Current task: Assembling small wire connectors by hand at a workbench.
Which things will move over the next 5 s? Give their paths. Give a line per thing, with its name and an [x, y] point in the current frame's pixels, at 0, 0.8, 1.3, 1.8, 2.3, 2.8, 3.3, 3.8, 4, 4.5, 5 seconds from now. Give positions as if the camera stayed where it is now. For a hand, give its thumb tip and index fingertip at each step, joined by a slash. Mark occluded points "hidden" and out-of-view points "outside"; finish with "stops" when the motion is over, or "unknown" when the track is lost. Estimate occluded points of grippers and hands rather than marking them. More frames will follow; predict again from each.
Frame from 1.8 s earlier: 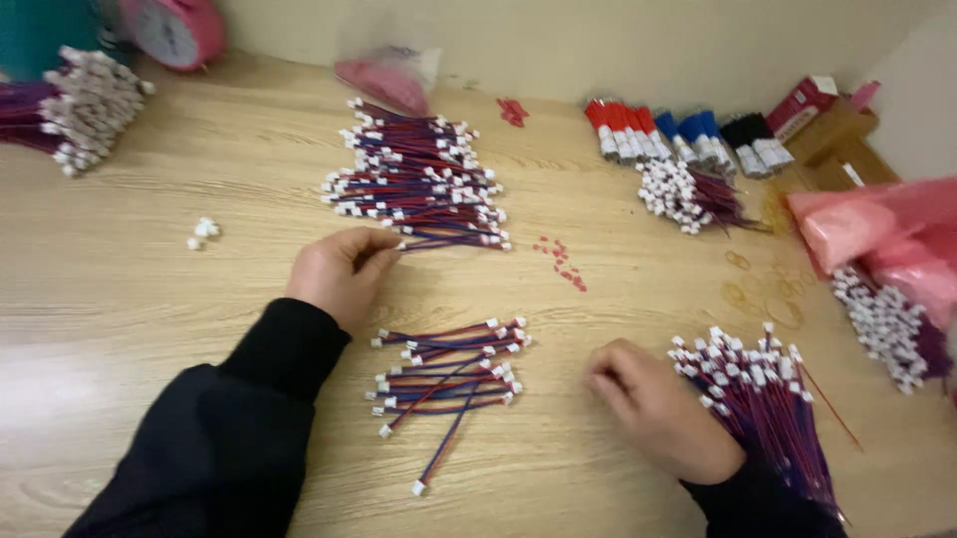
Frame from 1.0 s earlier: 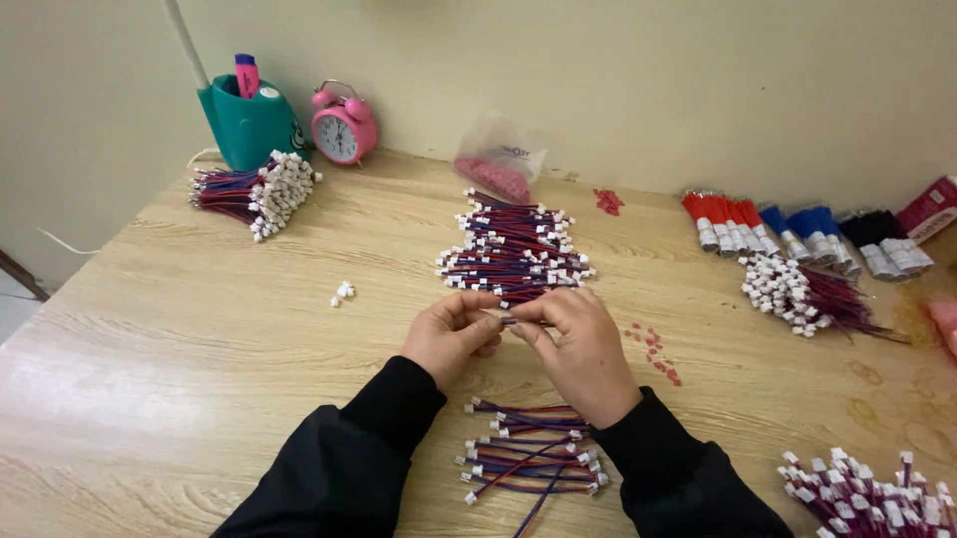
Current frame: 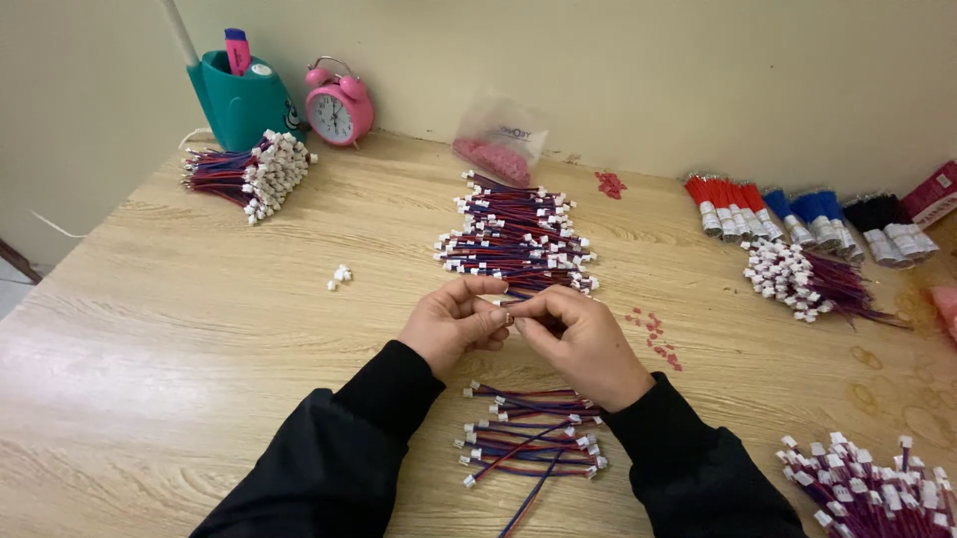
red and blue wire with white connectors: [508, 311] [544, 300] [544, 300] [544, 300] [544, 300] [544, 300] [544, 300] hidden hidden hidden hidden
red and blue wire with white connectors: hidden hidden [542, 303] [544, 303] [544, 310] [538, 309] [540, 311] [512, 308] stops
left hand: [504, 315]/[502, 289] [482, 298]/[492, 282] [497, 308]/[495, 299] [489, 298]/[485, 286] [486, 298]/[486, 294] [480, 300]/[484, 291] [484, 304]/[487, 298] [488, 307]/[489, 294] [489, 305]/[486, 288] [498, 313]/[493, 294] [498, 311]/[494, 292]
right hand: [519, 323]/[511, 315] [568, 350]/[545, 332] [687, 373]/[682, 359] [673, 361]/[679, 365] [701, 370]/[682, 368] [695, 405]/[690, 396] [681, 393]/[681, 397] [527, 316]/[525, 295] [512, 315]/[506, 299] stops

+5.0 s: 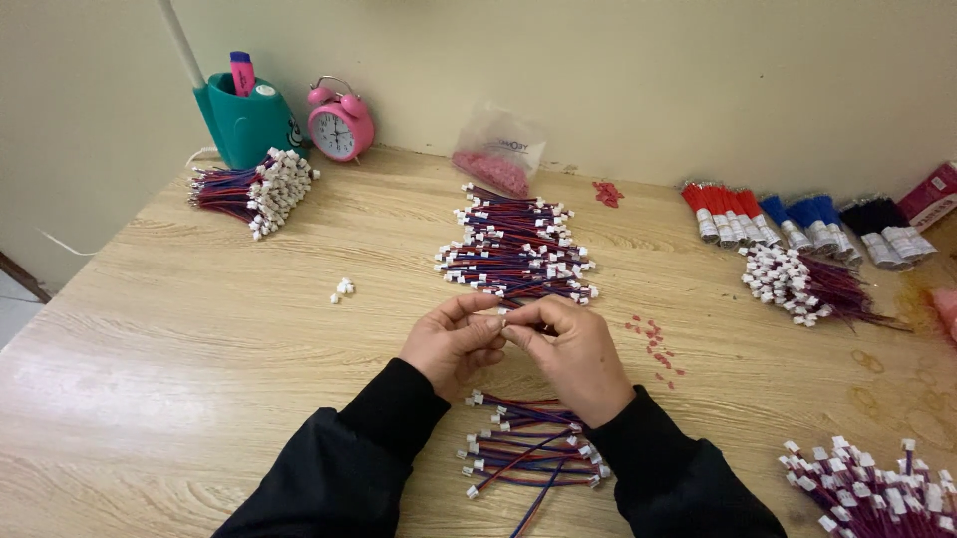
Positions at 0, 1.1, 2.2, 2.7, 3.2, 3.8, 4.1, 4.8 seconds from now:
red and blue wire with white connectors: [507, 321] [510, 324] [511, 327] [538, 317] [538, 317] [538, 317] [538, 317] hidden
red and blue wire with white connectors: hidden hidden hidden hidden [543, 328] [528, 335] [531, 330] [499, 315]
left hand: [500, 322]/[496, 303] [502, 326]/[497, 307] [507, 330]/[504, 309] [490, 326]/[496, 308] [499, 329]/[499, 320] [480, 320]/[487, 315] [479, 306]/[485, 309] [486, 312]/[483, 299]
right hand: [506, 327]/[505, 316] [509, 332]/[505, 318] [512, 337]/[507, 322] [720, 377]/[708, 364] [691, 406]/[673, 383] [668, 396]/[673, 394] [672, 378]/[673, 380] [516, 315]/[513, 304]

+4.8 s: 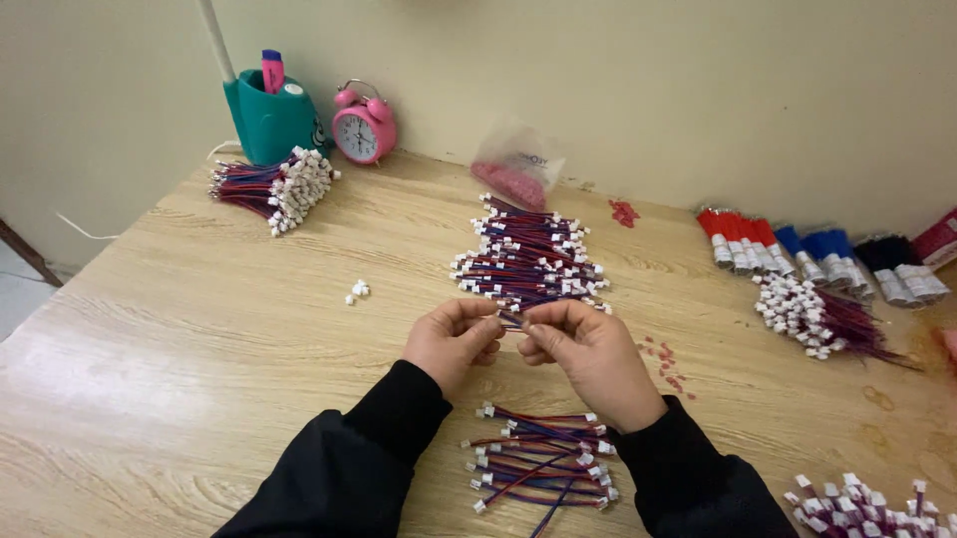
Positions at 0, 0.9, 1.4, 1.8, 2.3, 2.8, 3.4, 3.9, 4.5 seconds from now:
red and blue wire with white connectors: [513, 327] [517, 336] [516, 337] [515, 340] [516, 341] [518, 342] [521, 360] [548, 348] [534, 326]
left hand: [499, 323]/[496, 310] [509, 337]/[507, 316] [508, 333]/[507, 311] [506, 335]/[503, 307] [511, 342]/[512, 315] [506, 338]/[509, 307] [516, 363]/[519, 322] [490, 334]/[496, 317] [518, 345]/[517, 324]
right hand: [532, 329]/[529, 317] [518, 333]/[520, 333] [514, 340]/[516, 334] [522, 344]/[515, 336] [521, 348]/[515, 341] [529, 349]/[516, 340] [530, 367]/[524, 355] [560, 323]/[560, 312] [546, 328]/[544, 324]

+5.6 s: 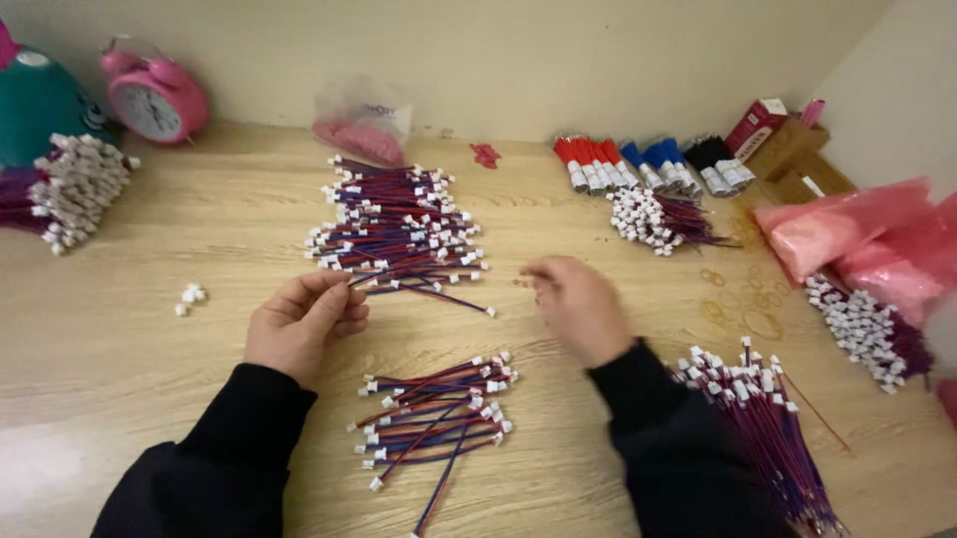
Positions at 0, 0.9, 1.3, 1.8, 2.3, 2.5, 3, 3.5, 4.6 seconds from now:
red and blue wire with white connectors: [396, 288] [406, 296] [369, 296] [354, 296] [359, 300] [360, 302] [364, 302] [378, 297] [403, 290]
red and blue wire with white connectors: [446, 297] [446, 297] hidden hidden hidden hidden hidden hidden [391, 309]
left hand: [342, 289]/[345, 276] [360, 296]/[359, 286] [361, 296]/[361, 284] [362, 299]/[354, 281] [362, 302]/[355, 281] [363, 302]/[354, 281] [363, 304]/[358, 279] [356, 301]/[350, 273] [373, 305]/[377, 293]
right hand: [536, 289]/[525, 275] [560, 303]/[563, 302] [401, 314]/[393, 294] [361, 302]/[356, 291] [358, 305]/[356, 297] [361, 305]/[356, 299] [375, 305]/[363, 297] [403, 301]/[392, 294] [439, 315]/[448, 313]

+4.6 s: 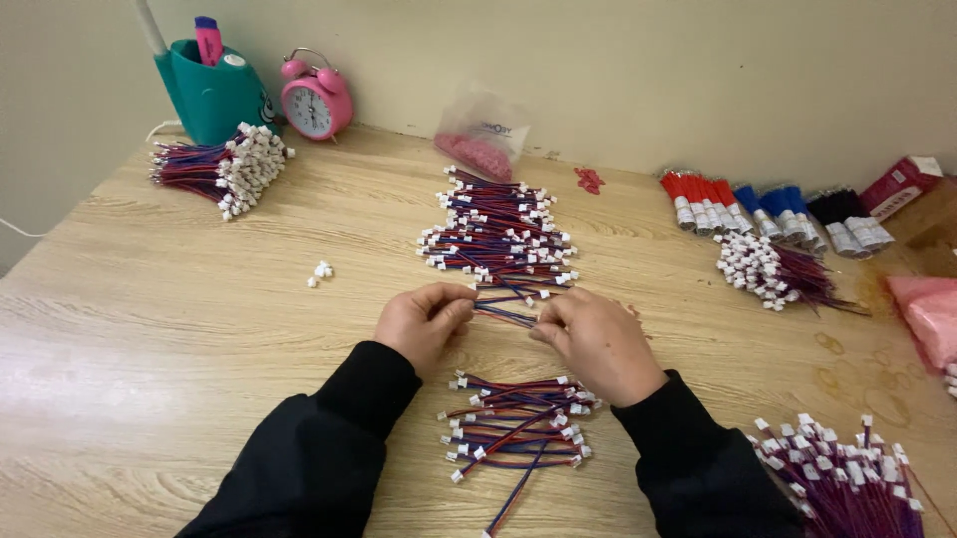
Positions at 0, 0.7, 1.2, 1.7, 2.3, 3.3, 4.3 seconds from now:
red and blue wire with white connectors: [505, 315] [623, 350] [612, 343] [514, 334] [524, 319] [525, 319] [482, 308]
left hand: [470, 309]/[474, 298] [473, 321]/[474, 314] [479, 323]/[480, 312] [502, 339]/[507, 326] [474, 316]/[479, 306] [478, 315]/[481, 306] [474, 310]/[471, 290]
right hand: [536, 329]/[544, 329] [655, 318]/[651, 315] [616, 347]/[620, 343] [519, 345]/[528, 338] [648, 357]/[654, 357] [609, 333]/[603, 327] [482, 316]/[477, 303]

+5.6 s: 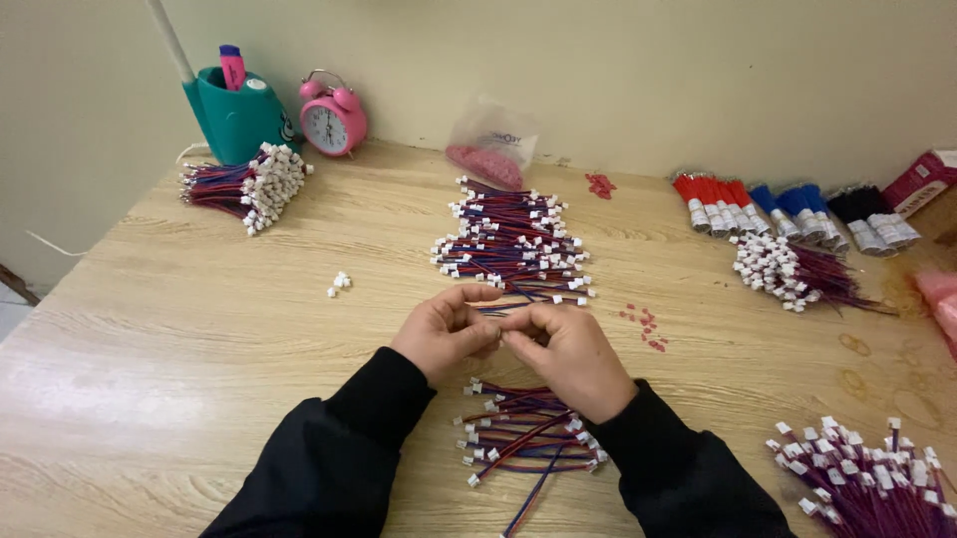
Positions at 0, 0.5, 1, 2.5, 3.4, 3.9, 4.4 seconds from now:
red and blue wire with white connectors: [504, 333] [505, 321] [512, 314] [529, 331] [533, 329] [499, 322] [497, 322]
left hand: [499, 332]/[498, 298] [462, 313]/[467, 294] [464, 299]/[467, 274] [480, 321]/[488, 312] [488, 324]/[493, 315] [491, 322]/[492, 310] [491, 325]/[486, 303]
right hand: [504, 338]/[496, 325] [538, 330]/[547, 319] [561, 332]/[559, 324] [668, 340]/[667, 330] [677, 316]/[680, 307] [507, 330]/[504, 311] [496, 330]/[489, 320]

